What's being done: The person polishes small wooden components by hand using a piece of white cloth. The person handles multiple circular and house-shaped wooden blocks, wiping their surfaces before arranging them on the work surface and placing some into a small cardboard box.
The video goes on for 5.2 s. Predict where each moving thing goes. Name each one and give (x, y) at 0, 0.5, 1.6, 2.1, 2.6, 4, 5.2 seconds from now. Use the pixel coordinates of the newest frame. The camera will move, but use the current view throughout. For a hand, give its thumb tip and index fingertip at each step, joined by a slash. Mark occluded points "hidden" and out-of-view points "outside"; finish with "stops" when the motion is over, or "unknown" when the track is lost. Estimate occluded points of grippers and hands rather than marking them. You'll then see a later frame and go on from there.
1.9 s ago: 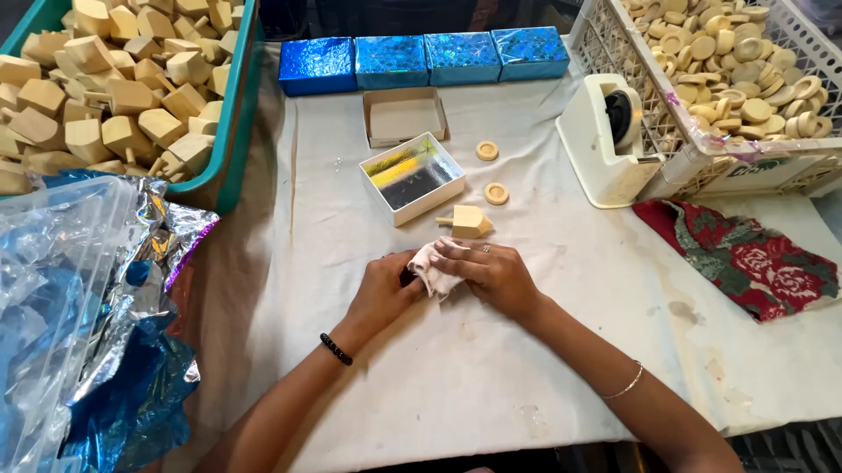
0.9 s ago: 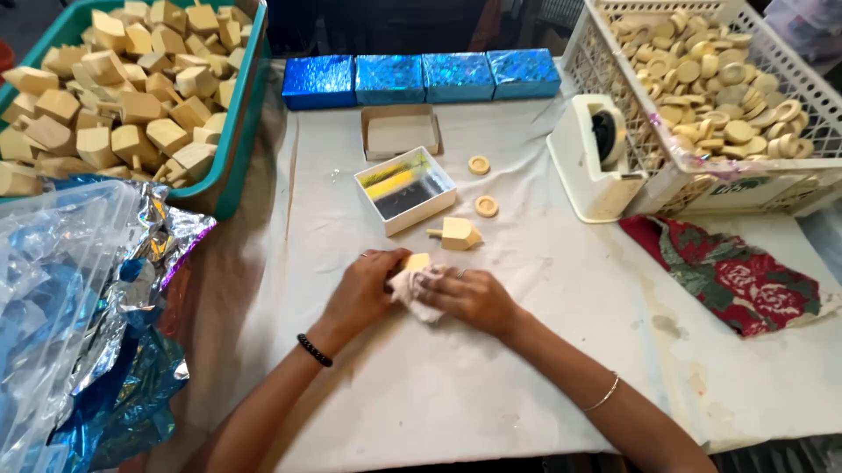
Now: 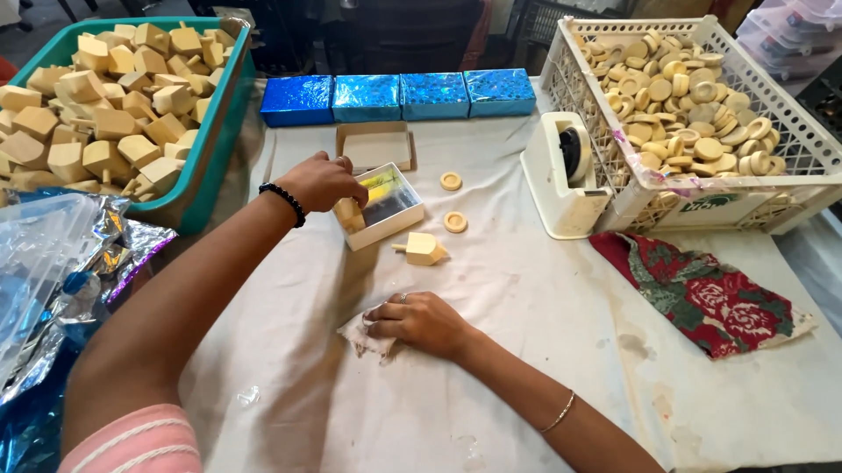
white polishing cloth: (367, 335) (408, 281) (419, 257) (432, 251) (432, 255) (471, 237) hidden
house-shaped wooden top: (349, 214) (388, 309) stops
house-shaped wooden top: (424, 248) (419, 245) hidden (433, 260) (386, 181) (391, 199) (394, 261)
round wooden disc: (450, 181) (450, 181) (450, 181) (450, 181) (450, 181) (450, 181) (472, 194)
left hand: (337, 195)/(361, 208) (395, 238)/(405, 229) (402, 263)/(408, 257) (410, 261)/(411, 257) (369, 168)/(368, 171) (378, 200)/(400, 185) (455, 195)/(469, 185)
right hand: (387, 337)/(371, 333) (424, 283)/(410, 270) (420, 257)/(420, 239) (435, 233)/(440, 244) (432, 236)/(448, 255) (479, 213)/(483, 222) (469, 250)/(463, 223)

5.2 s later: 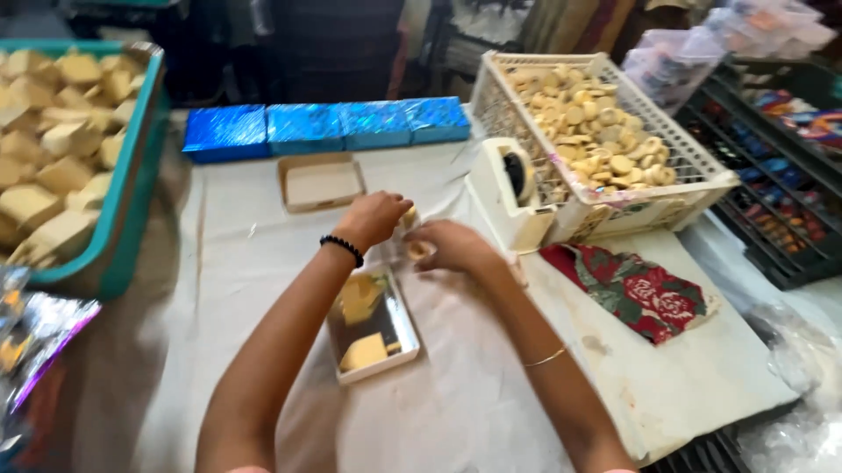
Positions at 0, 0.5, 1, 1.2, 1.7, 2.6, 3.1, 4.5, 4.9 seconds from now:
white polishing cloth: hidden (471, 268) (363, 200) (354, 210) (342, 224) (361, 290) (359, 298) stops
round wooden disc: (409, 217) (382, 220) (378, 228) (375, 232) (366, 248) hidden hidden hidden hidden
left hand: (394, 221)/(406, 210) (383, 230)/(383, 212) (366, 233)/(349, 214) (347, 255)/(318, 179) (364, 270)/(350, 199) (311, 257)/(283, 222) (293, 273)/(267, 239) (267, 273)/(258, 253) (259, 273)/(250, 254)
right hand: (419, 273)/(408, 248) (463, 255)/(462, 232) (388, 227)/(381, 208) (369, 248)/(367, 231) (384, 245)/(387, 220) (371, 296)/(374, 291) (371, 303)/(376, 304) (376, 307)/(373, 303) (362, 307)/(367, 304)

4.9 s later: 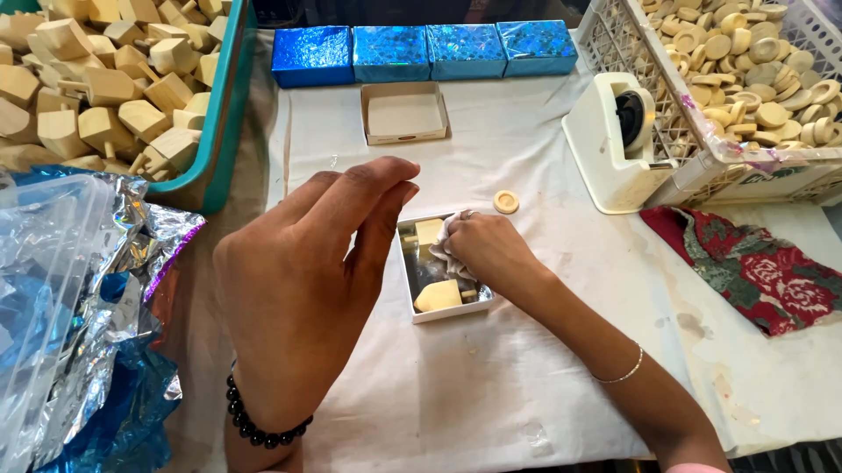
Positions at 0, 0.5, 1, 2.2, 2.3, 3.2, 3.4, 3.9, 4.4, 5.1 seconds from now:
white polishing cloth: (450, 246) (452, 236) (510, 159) (520, 164) (520, 163) (477, 163) (488, 159) (418, 234) (383, 238) (504, 182)
round wooden disc: (505, 201) (505, 201) (505, 201) hidden hidden (532, 176) (534, 170) hidden hidden hidden
left hand: (406, 190)/(401, 165) (398, 194)/(392, 166) (404, 196)/(399, 171) (502, 227)/(506, 215) (515, 239)/(520, 213) (514, 233)/(550, 189) (503, 239)/(544, 192) (527, 405)/(530, 373) (470, 342)/(467, 320) (478, 352)/(492, 317)
right hand: (452, 251)/(456, 249) (474, 242)/(463, 242) (520, 174)/(511, 170) (542, 214)/(552, 196) (543, 212)/(554, 193) (555, 193)/(522, 181) (559, 183)/(526, 161) (432, 246)/(427, 233) (415, 278)/(391, 257) (524, 187)/(523, 176)

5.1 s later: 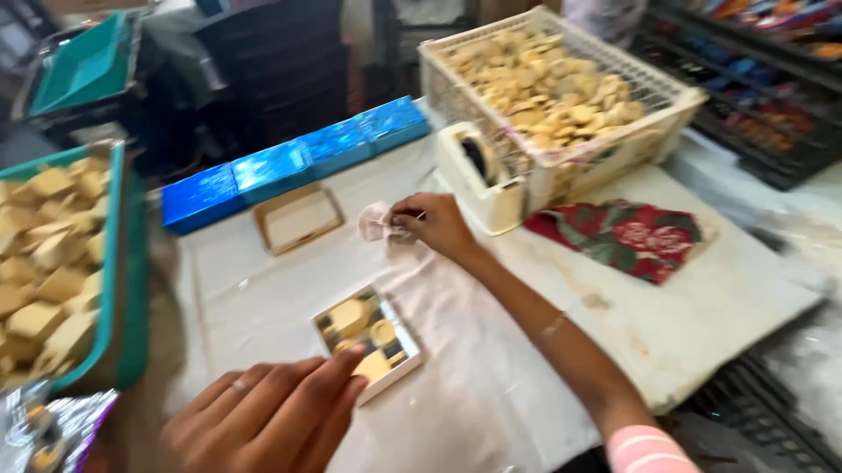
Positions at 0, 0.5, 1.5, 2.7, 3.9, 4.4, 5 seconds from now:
white polishing cloth: (379, 222) (396, 211) (406, 235) stops
handful of wooden discs: hidden hidden hidden (565, 64) (567, 65) (571, 81) (554, 88)
left hand: (352, 379)/(349, 345) (495, 213)/(477, 220) (575, 167)/(574, 132) (577, 79)/(577, 63) (578, 67)/(573, 76) (580, 94)/(578, 61) (570, 90)/(575, 72)
right hand: (397, 220)/(393, 211) (424, 228)/(417, 205) (414, 231)/(411, 224) (418, 229)/(413, 224) stops

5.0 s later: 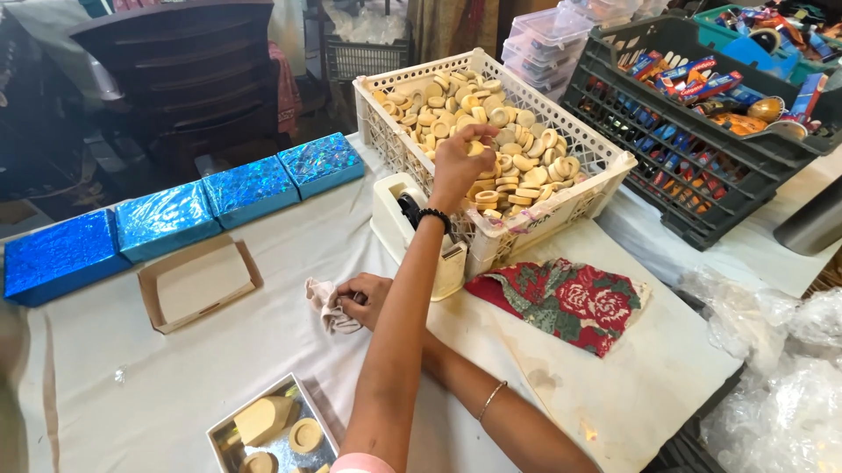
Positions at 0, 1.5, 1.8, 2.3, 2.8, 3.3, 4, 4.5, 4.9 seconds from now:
white polishing cloth: (331, 305) (309, 311) stops
small white foil-lined cardboard box: (276, 436) hidden outside outside outside stops
handful of wooden discs: (476, 148) hidden hidden (378, 133) (120, 309) (96, 383) (57, 370) stops
left hand: (492, 152)/(496, 132) (497, 191)/(497, 179) (493, 173)/(498, 165) (400, 129)/(398, 126) (124, 282)/(113, 277) (122, 374)/(71, 332) (74, 350)/(55, 350) (72, 377)/(73, 336) (80, 381)/(67, 343)
right hand: (340, 299)/(337, 293) outside outside outside (313, 424)/(281, 442) (319, 414)/(284, 429) (317, 416)/(279, 431) (318, 414)/(277, 427) (318, 413)/(279, 424)

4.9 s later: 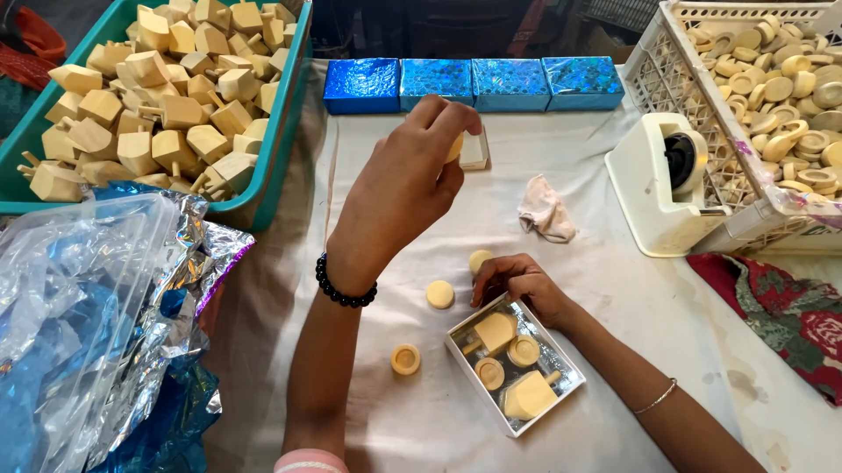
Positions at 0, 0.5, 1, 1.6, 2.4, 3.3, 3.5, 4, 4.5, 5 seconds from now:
handful of wooden discs: hidden hidden hidden hidden (737, 92) (587, 164) (582, 168) (598, 185) (615, 203) (602, 214)
round wooden disc: (480, 261) (480, 261) (480, 261) (480, 261) (480, 261) (470, 255) (474, 244) hidden hidden hidden
left hand: (454, 161)/(472, 125) (484, 156)/(471, 114) (495, 298)/(504, 275) (459, 353)/(473, 329) (436, 305)/(447, 270) (464, 280)/(469, 242) (465, 255)/(474, 236) (371, 199)/(351, 172) (421, 216)/(416, 188) (495, 173)/(523, 158)
right hand: (518, 298)/(484, 288) (520, 298)/(484, 287) (637, 176)/(619, 166) (738, 176)/(750, 177) (723, 98)/(724, 104) (563, 203)/(577, 178) (564, 206)/(571, 182) (585, 223)/(563, 208) (582, 206)/(585, 175) (578, 222)/(589, 194)

